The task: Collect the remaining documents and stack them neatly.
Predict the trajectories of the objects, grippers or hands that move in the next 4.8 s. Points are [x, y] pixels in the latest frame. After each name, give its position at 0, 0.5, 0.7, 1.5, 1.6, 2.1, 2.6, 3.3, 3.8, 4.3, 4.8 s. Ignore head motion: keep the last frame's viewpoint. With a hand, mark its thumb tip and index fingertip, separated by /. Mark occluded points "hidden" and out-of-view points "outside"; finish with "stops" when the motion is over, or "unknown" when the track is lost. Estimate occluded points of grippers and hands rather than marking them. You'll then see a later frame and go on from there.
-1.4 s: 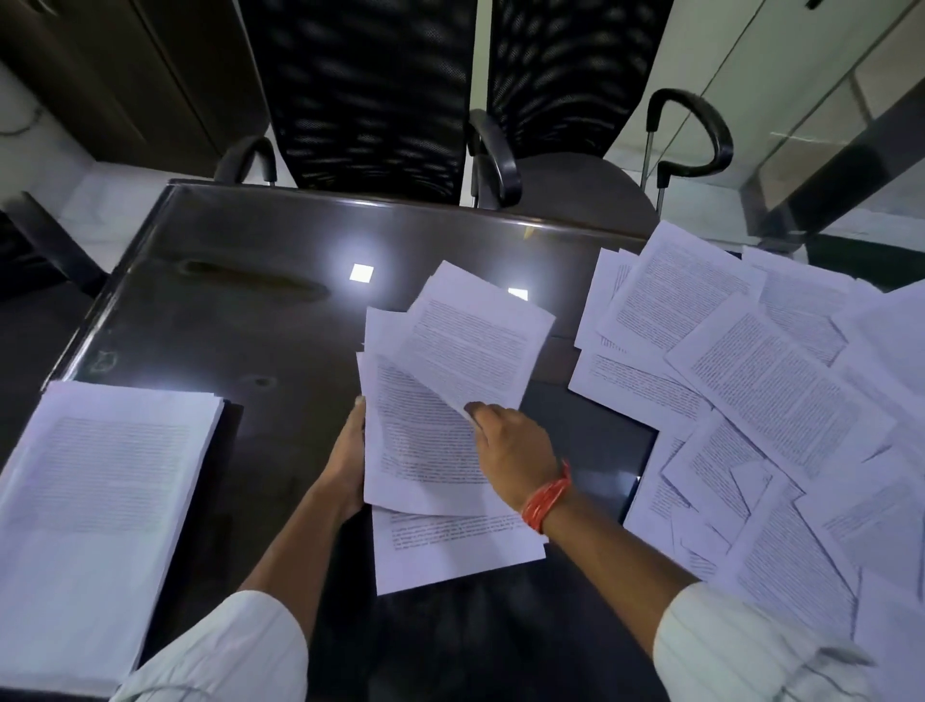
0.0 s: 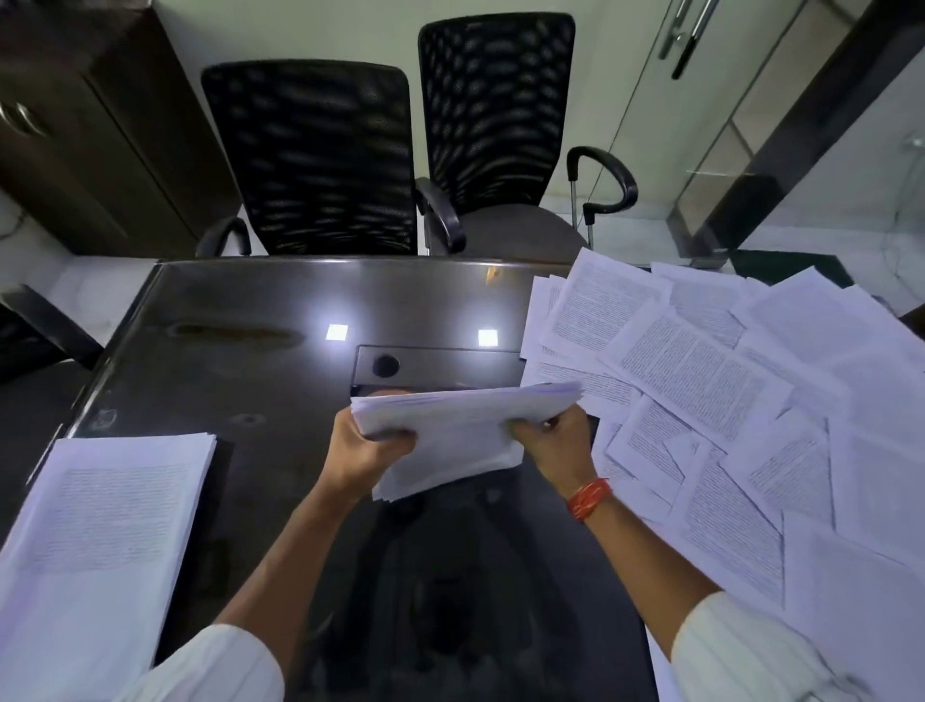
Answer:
bundle of printed sheets: [455, 434] [469, 445] [486, 450] [229, 566] [140, 572] [54, 584] [186, 525] stops
bundle of printed sheets: hidden hidden hidden hidden hidden hidden hidden [644, 475] [608, 496] [594, 496] [556, 527]
left hand: [412, 438]/[418, 410] [427, 461]/[426, 432] [443, 463]/[438, 432] [175, 575]/[165, 550] [74, 593]/[61, 557] [63, 557]/[15, 535] [525, 472]/[512, 460] [629, 465]/[626, 465] [581, 496]/[575, 497] [542, 452]/[537, 475] [504, 530]/[507, 524]
right hand: [506, 422]/[516, 407] [522, 450]/[521, 430] [546, 452]/[544, 433] [301, 552]/[307, 533] [221, 563]/[232, 538] [209, 559]/[240, 525] [614, 504]/[642, 481] [648, 488]/[684, 460] [586, 508]/[603, 477] [583, 497]/[599, 517] [619, 534]/[678, 517]

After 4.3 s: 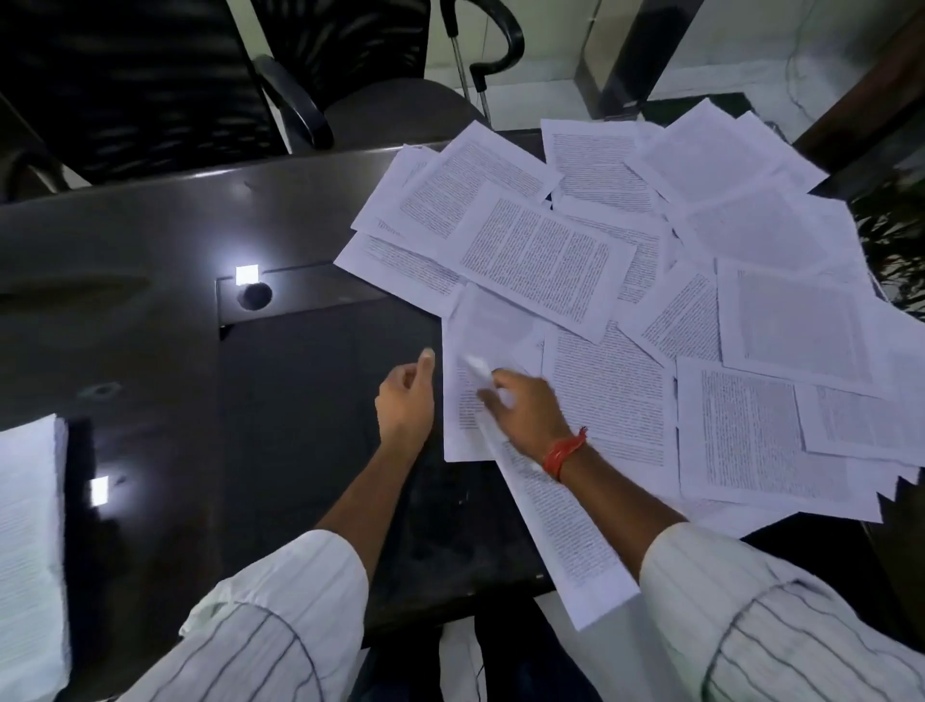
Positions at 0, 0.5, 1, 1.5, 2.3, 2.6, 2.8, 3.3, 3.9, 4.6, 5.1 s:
bundle of printed sheets: [491, 384] [464, 421] [479, 433] [451, 463] [419, 436] [398, 429] [388, 402] [364, 387] [334, 361] [317, 320] [312, 362]
printed white sheet: [538, 259] [538, 259] [538, 259] [538, 259] [538, 259] [538, 259] [533, 250] [432, 291] hidden hidden hidden
printed white sheet: [455, 188] [455, 188] [455, 188] [455, 188] [455, 188] [455, 188] [455, 188] [455, 188] [455, 188] [457, 186] [312, 243]
left hand: [431, 351]/[434, 375] [412, 437]/[414, 430] [421, 398]/[446, 414] [418, 451]/[414, 449] [388, 451]/[386, 457] [374, 457]/[370, 449] [364, 432]/[365, 423] [339, 405]/[334, 391] [287, 369]/[291, 364] [266, 318]/[269, 317] [253, 349]/[261, 339]
right hand: [481, 386]/[498, 402] [529, 412]/[584, 383] [468, 477]/[457, 458] [538, 403]/[573, 379] [438, 527]/[417, 505] [493, 350]/[513, 325] [515, 313]/[534, 277] [415, 334]/[392, 304] [376, 274]/[407, 248] [427, 244]/[431, 231] [350, 313]/[338, 291]

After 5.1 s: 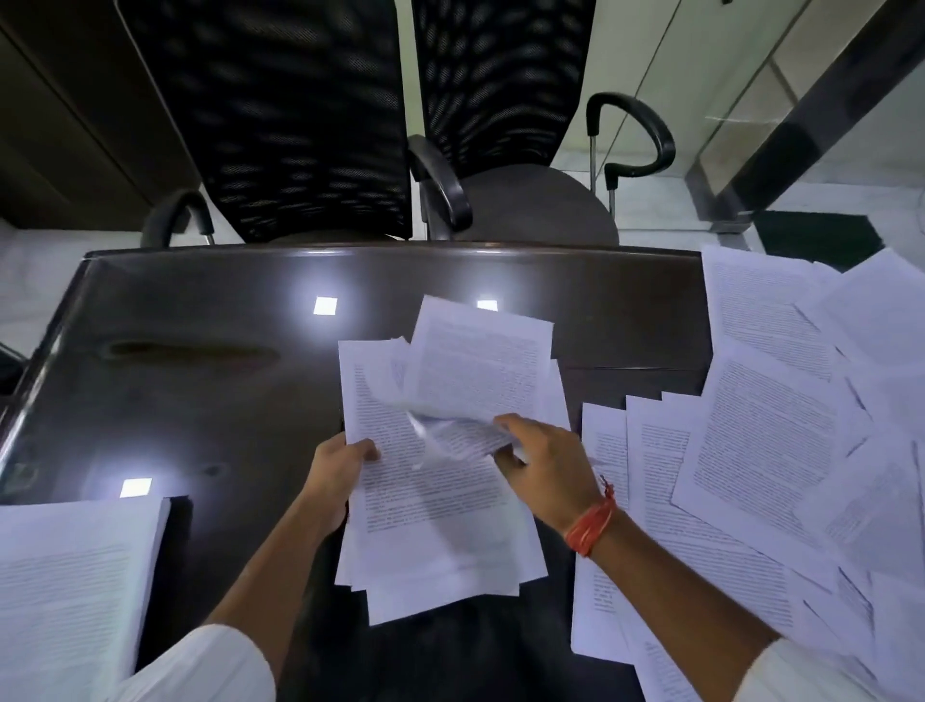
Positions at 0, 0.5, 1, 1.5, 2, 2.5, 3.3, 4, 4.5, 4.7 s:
bundle of printed sheets: [434, 485] [419, 516] [443, 512] [439, 516] [443, 512] [444, 518] [452, 555] [405, 495] outside outside
printed white sheet: [477, 369] [417, 420] hidden hidden hidden hidden hidden hidden hidden hidden
left hand: [375, 458]/[384, 447] [337, 502]/[353, 487] [367, 494]/[374, 493] [382, 502]/[375, 487] [388, 521]/[385, 501] [379, 542]/[384, 514] [364, 482]/[394, 512] [377, 476]/[372, 407] [375, 604]/[365, 541] [388, 638]/[379, 563]
right hand: [498, 451]/[491, 424] [474, 504]/[455, 481] [451, 550]/[456, 493] [504, 501]/[514, 467] [523, 485]/[558, 450] [614, 397]/[622, 401] [503, 399]/[504, 386] [504, 439]/[530, 400] [511, 541]/[532, 509] [519, 589]/[550, 527]

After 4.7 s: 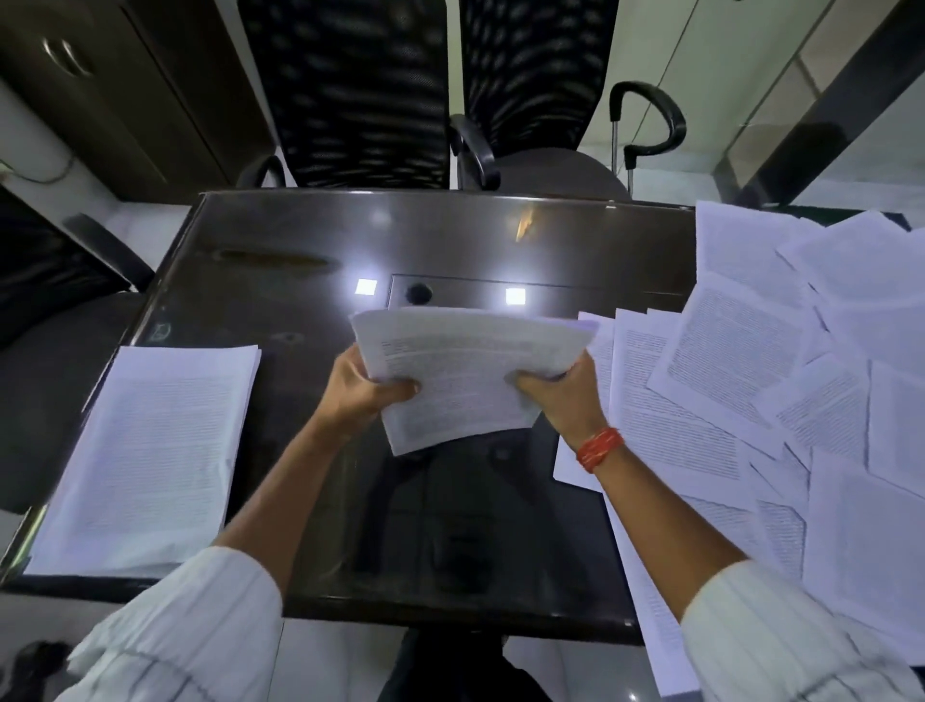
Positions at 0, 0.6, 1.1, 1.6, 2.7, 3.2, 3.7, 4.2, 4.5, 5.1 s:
bundle of printed sheets: [465, 373] [353, 450] [236, 451] [198, 381] stops
bundle of printed sheets: hidden hidden hidden hidden [716, 385] [755, 405] [726, 406] [698, 426] [696, 433] [669, 437]
left hand: [418, 388]/[415, 346] [262, 452]/[252, 437] [90, 468]/[85, 451] [393, 369]/[391, 360] [713, 380]/[673, 351] [719, 449]/[706, 427] [724, 410]/[693, 390] [690, 405]/[631, 355] [705, 417]/[669, 391] [665, 419]/[654, 400]
right hand: [509, 377]/[533, 338] [368, 449]/[378, 439] [216, 452]/[240, 440] [462, 391]/[485, 379] [756, 454]/[802, 441] [762, 354]/[765, 351] [755, 390]/[804, 382] [715, 411]/[767, 404] [697, 422]/[741, 406] [672, 434]/[711, 419]

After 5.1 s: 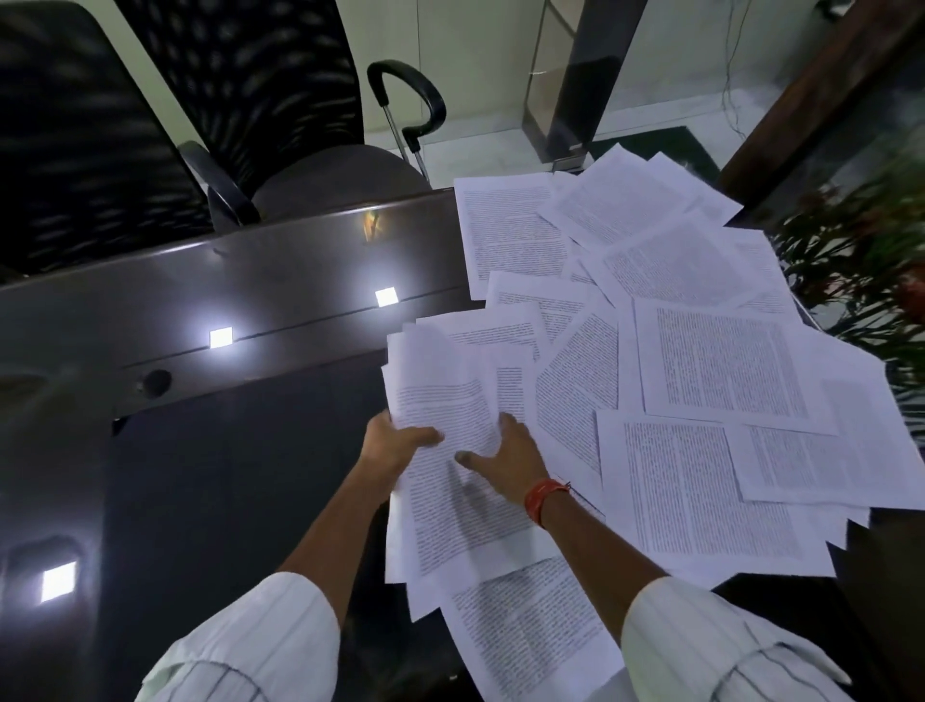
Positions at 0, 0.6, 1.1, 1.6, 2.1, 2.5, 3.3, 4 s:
bundle of printed sheets: [455, 456] [440, 379] [487, 257] [596, 188] [495, 422] [497, 430] [477, 422] [330, 442]
left hand: [441, 442]/[429, 424] [425, 395]/[401, 360] [407, 344]/[395, 307] [408, 491]/[402, 470] [448, 432]/[435, 422] [456, 435]/[401, 396] [452, 440]/[433, 393] [307, 465]/[299, 452]
right hand: [455, 453]/[502, 413] [491, 353]/[494, 327] [565, 255]/[585, 214] [645, 234]/[671, 208] [546, 402]/[546, 378] [550, 388]/[539, 379] [520, 413]/[531, 367] [435, 441]/[480, 402]

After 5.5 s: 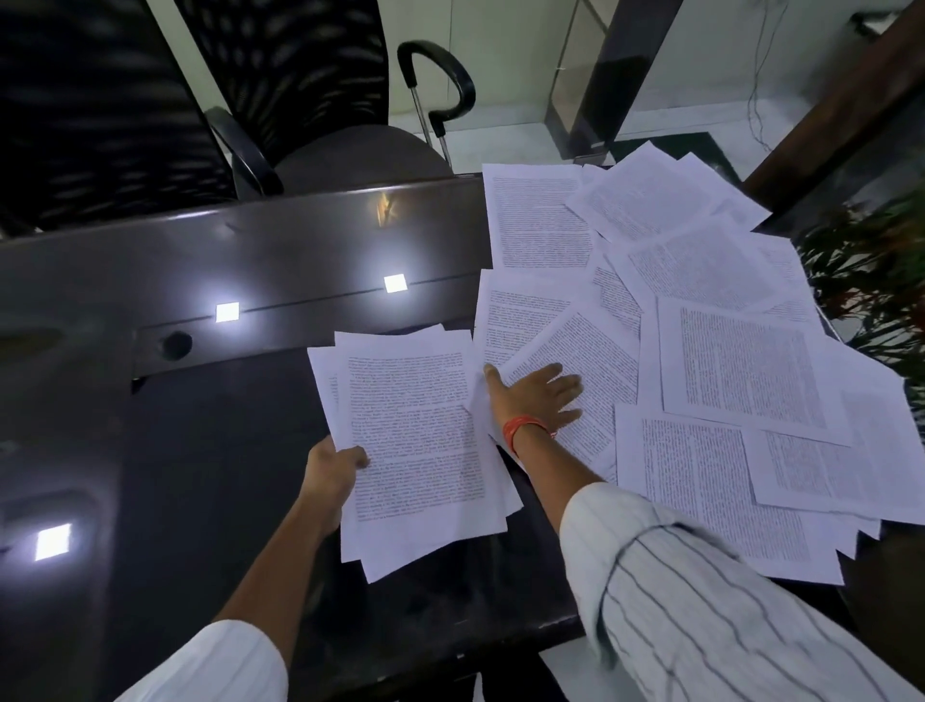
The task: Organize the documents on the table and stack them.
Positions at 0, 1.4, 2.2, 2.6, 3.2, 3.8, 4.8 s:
bundle of printed sheets: [412, 441] [413, 442] [415, 444] [418, 417] [419, 370] [414, 381] outside
printed white sheet: [528, 321] [533, 349] [495, 248] [415, 398] hidden hidden hidden
left hand: [364, 461]/[373, 440] [361, 448]/[367, 439] [356, 441]/[368, 440] [389, 434]/[383, 417] [381, 399]/[361, 357] [381, 431]/[373, 403] outside
right hand: [488, 367]/[561, 370] [550, 348]/[618, 332] [513, 251]/[528, 241] [437, 381]/[444, 365] [478, 374]/[488, 325] [470, 395]/[473, 355] [21, 604]/[39, 575]

